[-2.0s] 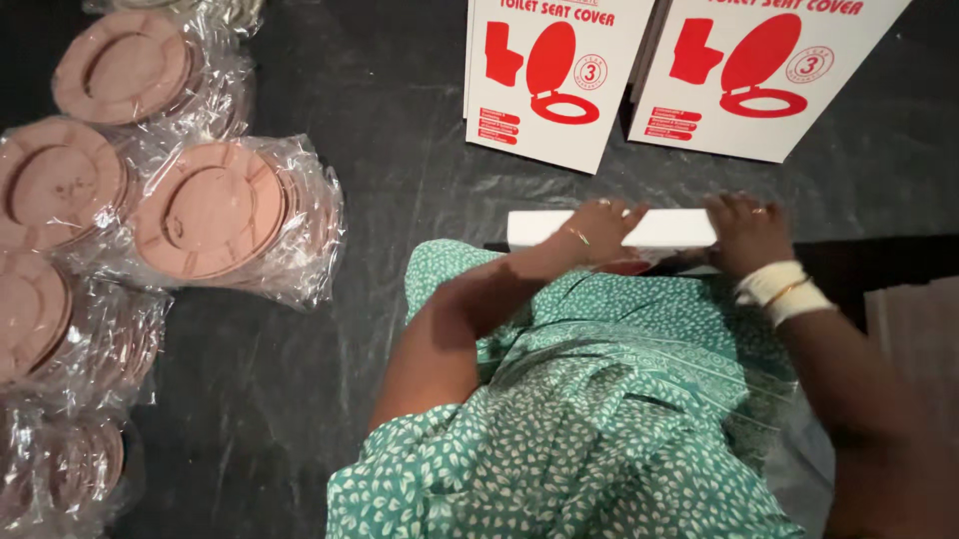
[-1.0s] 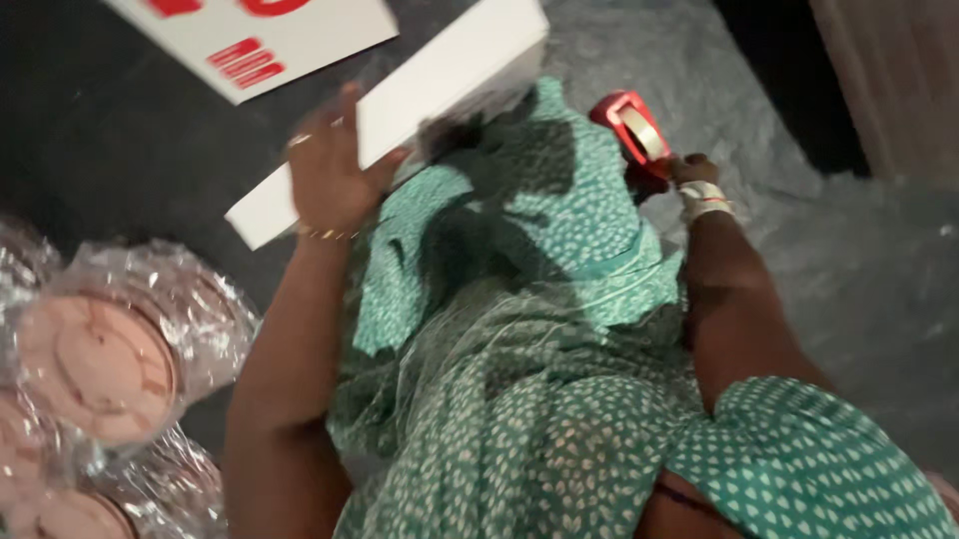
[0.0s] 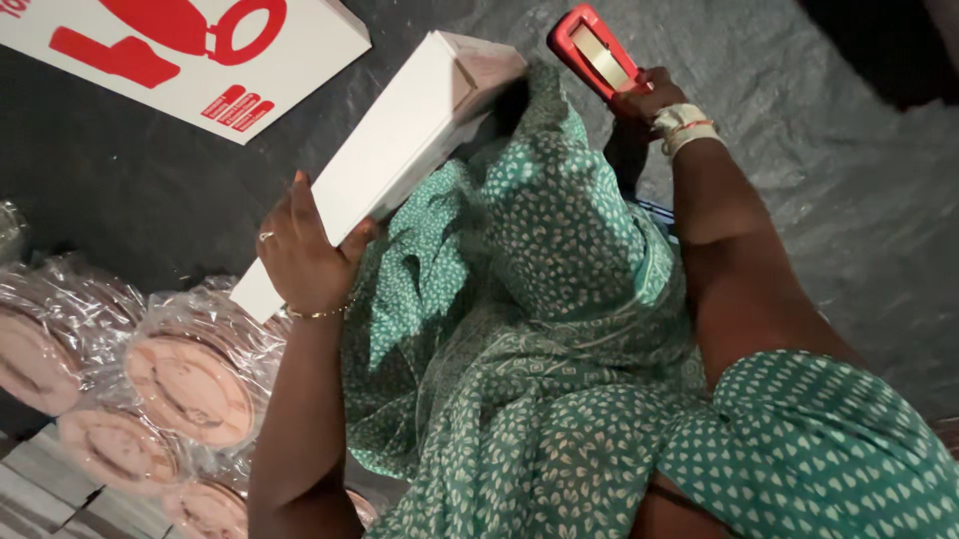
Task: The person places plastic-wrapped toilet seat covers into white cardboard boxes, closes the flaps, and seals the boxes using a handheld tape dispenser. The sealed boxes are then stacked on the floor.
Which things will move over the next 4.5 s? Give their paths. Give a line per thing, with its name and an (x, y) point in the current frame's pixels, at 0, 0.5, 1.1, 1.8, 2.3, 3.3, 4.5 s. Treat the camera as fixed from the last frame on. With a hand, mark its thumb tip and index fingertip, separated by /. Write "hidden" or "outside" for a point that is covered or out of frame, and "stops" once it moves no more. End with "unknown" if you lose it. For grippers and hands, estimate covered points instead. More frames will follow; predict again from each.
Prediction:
white toilet seat cover box: (382, 157) (387, 150) (384, 162) (368, 197) (351, 193) (444, 171) (544, 99)
red tape dispenser: (599, 55) (623, 75) (623, 75) (623, 75) (623, 75) (650, 76) hidden
left hand: (369, 222)/(296, 178) (369, 215)/(295, 168) (380, 219)/(306, 162) (407, 239)/(358, 191) (442, 170)/(358, 110) (407, 306)/(323, 281) (448, 213)/(379, 178)
right hand: (619, 88)/(641, 79) (681, 119)/(684, 130) unknown

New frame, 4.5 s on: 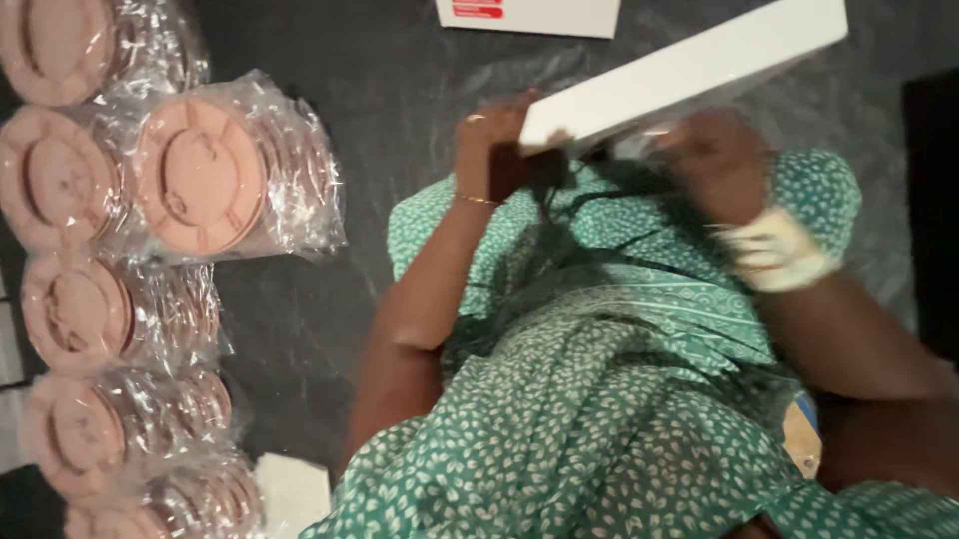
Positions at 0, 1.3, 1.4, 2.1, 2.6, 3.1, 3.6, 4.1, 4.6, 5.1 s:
white toilet seat cover box: (682, 82) (508, 155) (510, 160) outside outside hidden hidden hidden hidden hidden
white toilet seat cover box: (527, 15) (527, 15) (527, 15) (527, 15) (527, 15) (527, 15) outside (505, 10) (651, 215) (666, 225)
left hand: (555, 150)/(533, 90) (391, 204)/(361, 158) (390, 205)/(360, 162) (616, 85)/(601, 17) (598, 141)/(586, 92) (639, 130)/(637, 115) (686, 197)/(690, 156) (634, 141)/(621, 123) (506, 152)/(487, 129) (512, 190)/(483, 160)
right hand: (675, 142)/(679, 143) (604, 194)/(619, 169) (591, 182)/(606, 132) unknown

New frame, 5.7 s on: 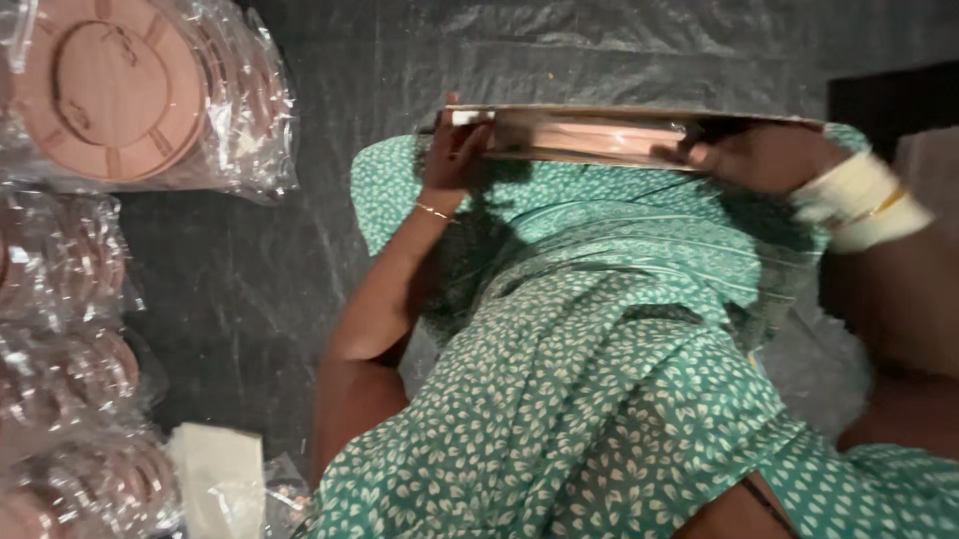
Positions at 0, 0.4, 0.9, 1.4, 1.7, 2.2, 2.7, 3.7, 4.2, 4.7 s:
white toilet seat cover box: (629, 138) (608, 122) (609, 115) (603, 105) (611, 123) (610, 100) (615, 89) (643, 76) (623, 88) (644, 59)
left hand: (479, 130)/(458, 93) (457, 121)/(457, 104) (453, 114)/(460, 104) (460, 127)/(452, 105) (478, 125)/(444, 99) (473, 86)/(453, 67) (565, 136)/(579, 63) (614, 111)/(623, 46) (618, 109)/(621, 47) (609, 101)/(619, 34)
right hand: (695, 154)/(692, 134) (670, 164)/(661, 143) (729, 122)/(750, 101) (724, 130)/(747, 97) (728, 120)/(775, 90) (654, 135)/(671, 37) (624, 134)/(628, 106) (721, 171)/(732, 174) (707, 190)/(703, 195) (774, 170)/(780, 173)

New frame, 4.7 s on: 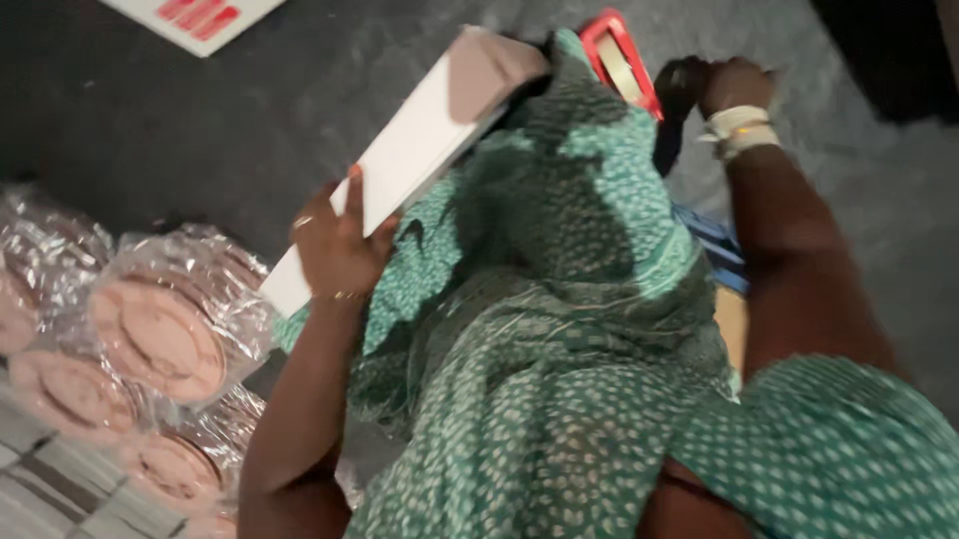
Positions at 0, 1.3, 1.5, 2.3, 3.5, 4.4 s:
white toilet seat cover box: (405, 157) (383, 192) (380, 202) (464, 175) (530, 128) (535, 127)
red tape dispenser: (622, 66) (622, 66) (622, 66) (652, 102) hidden hidden
left hand: (399, 214)/(354, 164) (449, 177)/(379, 114) (447, 186)/(379, 118) (394, 302)/(334, 269) (440, 241)/(389, 203) (469, 239)/(424, 189)
right hand: (699, 76)/(712, 71) (458, 197)/(456, 184) (466, 236)/(462, 181) (659, 151)/(669, 151) (680, 78)/(683, 66) (458, 198)/(468, 213)

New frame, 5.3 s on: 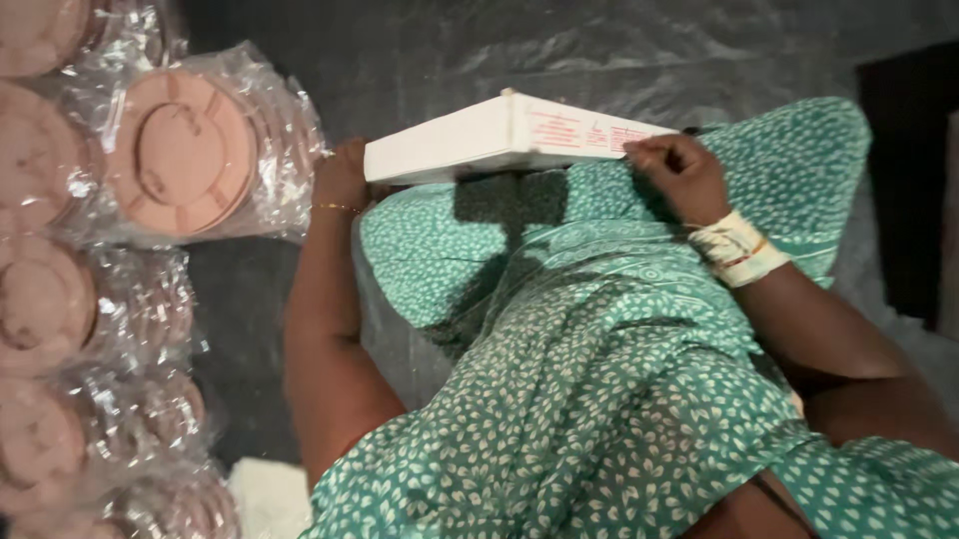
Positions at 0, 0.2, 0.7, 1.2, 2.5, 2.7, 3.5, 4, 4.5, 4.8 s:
white toilet seat cover box: (517, 138) (503, 139) (760, 53) outside hidden hidden hidden hidden hidden hidden
white toilet seat cover box: outside outside outside outside outside outside (617, 158) (609, 167) (629, 157) (635, 145)
left hand: (391, 187)/(369, 144) (385, 188)/(360, 149) (455, 80)/(429, 39) (584, 139)/(577, 92) (646, 190)/(652, 149) (628, 212)/(636, 164) (479, 147)/(452, 128) (488, 178)/(458, 148) (501, 149)/(466, 123) (514, 133)/(481, 95)
right hand: (632, 162)/(638, 150) (613, 160)/(624, 108) (870, 149)/outside outside outside outside (725, 191)/(736, 180) (757, 188)/(767, 168) (745, 151)/(843, 88) (654, 170)/(674, 112)

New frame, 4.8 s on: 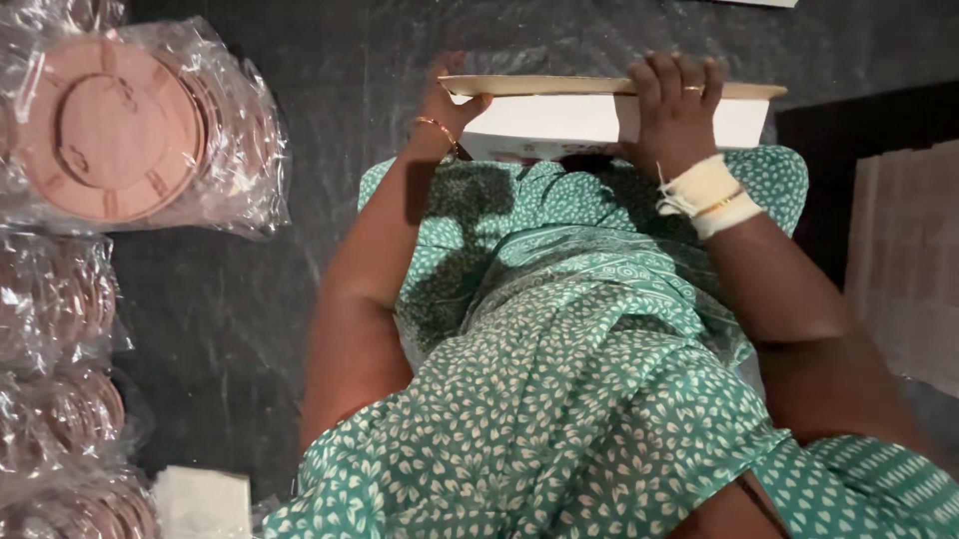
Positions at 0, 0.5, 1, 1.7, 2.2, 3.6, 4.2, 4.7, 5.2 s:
white toilet seat cover box: (607, 115) (590, 111) (609, 91) (615, 106) (601, 99) (589, 77) (613, 93) (599, 110) (571, 90)
red tape dispenser: hidden hidden hidden (683, 153) (708, 181) (708, 181) (708, 181) (692, 194) (688, 204)
left hand: (490, 96)/(458, 54) (581, 153)/(611, 81) (584, 138)/(606, 79) (607, 129)/(613, 71) (589, 127)/(596, 62) (640, 109)/(639, 26) (510, 125)/(502, 57) (540, 126)/(519, 64) (527, 108)/(499, 44)
right hand: (624, 135)/(646, 72) (609, 139)/(607, 121) (756, 151)/(759, 153) (661, 198)/(663, 207) (710, 236)/(719, 235) (612, 138)/(610, 129) (724, 225)/(747, 232) (679, 243)/(684, 241) (717, 251)/(723, 258)

